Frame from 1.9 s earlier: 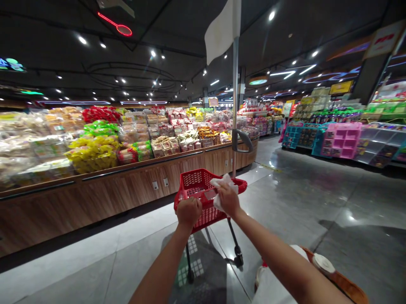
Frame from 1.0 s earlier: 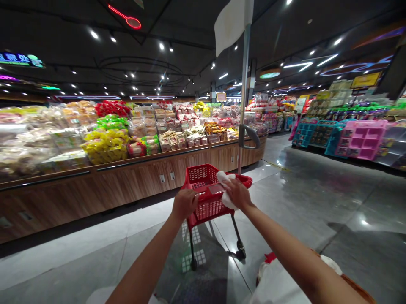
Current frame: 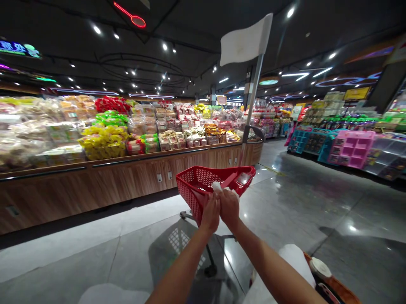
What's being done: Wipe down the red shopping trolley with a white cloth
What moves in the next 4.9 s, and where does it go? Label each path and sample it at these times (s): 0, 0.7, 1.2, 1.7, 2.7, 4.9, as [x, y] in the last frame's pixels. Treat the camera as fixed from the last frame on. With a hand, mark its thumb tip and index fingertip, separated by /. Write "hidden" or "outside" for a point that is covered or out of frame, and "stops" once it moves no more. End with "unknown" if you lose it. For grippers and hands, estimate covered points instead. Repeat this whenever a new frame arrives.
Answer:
red shopping trolley: [206, 193] [209, 197] [212, 204] [209, 203] [211, 206] hidden
white cloth: [218, 187] [224, 190] [238, 195] [231, 204] [214, 216] [211, 234]
left hand: [219, 201]/[219, 192] [217, 200]/[221, 196] [195, 210]/[195, 200] [192, 216]/[193, 202] [194, 227]/[195, 207] unknown
right hand: [219, 193]/[217, 189] [219, 196]/[218, 194] [240, 198]/[230, 190] [231, 200]/[230, 198] [215, 209]/[212, 209] [212, 235]/[206, 228]

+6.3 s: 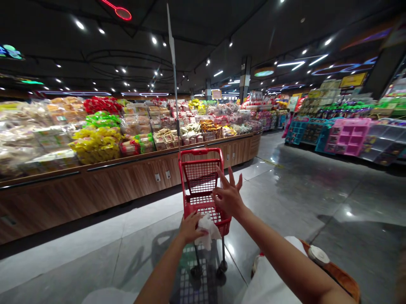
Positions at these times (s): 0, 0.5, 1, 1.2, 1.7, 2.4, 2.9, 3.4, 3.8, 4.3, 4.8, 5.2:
red shopping trolley: [205, 196] [205, 193] [208, 195] [209, 194] [208, 194] [206, 198] [206, 194] [200, 196] [197, 200] [187, 205] [180, 210] [180, 210]
white cloth: [207, 230] [210, 225] [201, 236] [211, 226] [206, 239] [196, 221] [206, 213] [208, 222] [201, 220] [206, 221] [185, 225] [170, 227]
left hand: [207, 236]/[205, 215] [215, 234]/[210, 212] [204, 231]/[205, 224] [217, 233]/[214, 222] [209, 228]/[211, 223] [198, 219]/[203, 220] [204, 221]/[213, 211] [210, 230]/[213, 213] [201, 216]/[202, 211] [211, 219]/[210, 214] [193, 217]/[191, 215] [177, 215]/[177, 216]
right hand: [214, 194]/[215, 196] [218, 223]/[210, 207] [218, 220]/[220, 223] [217, 218]/[218, 223] [216, 218]/[217, 223] [225, 219]/[228, 224] [210, 221]/[209, 216] [214, 231]/[213, 223] [223, 231]/[219, 222] [213, 214]/[213, 218] [210, 214]/[211, 216] [210, 212]/[211, 215]

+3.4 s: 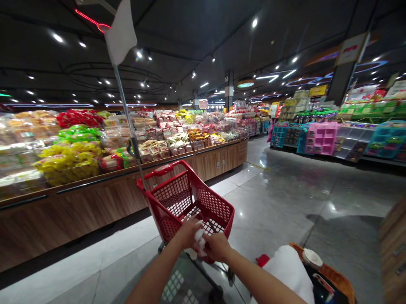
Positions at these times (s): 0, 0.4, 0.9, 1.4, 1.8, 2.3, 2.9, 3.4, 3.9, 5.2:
red shopping trolley: [189, 211] [185, 216] [174, 224] [166, 230] [166, 231] [167, 229] [166, 229] [164, 228] [160, 230] [163, 232]
white cloth: [199, 241] [190, 238] [196, 240] [172, 248] [154, 253] [195, 242] [155, 246] [182, 245] [189, 243] [165, 256]
left hand: [200, 250]/[203, 229] [190, 234]/[191, 229] [201, 236]/[200, 231] [181, 237]/[179, 235] [162, 237]/[163, 237] [196, 236]/[194, 232] [158, 236]/[160, 233] [182, 234]/[183, 232] [189, 227]/[191, 227] [169, 238]/[171, 238]
right hand: [205, 250]/[204, 240] [214, 248]/[211, 238] [203, 231]/[204, 235] [199, 231]/[201, 233] [199, 228]/[201, 232] [199, 230]/[200, 231] [197, 228]/[199, 232] stops

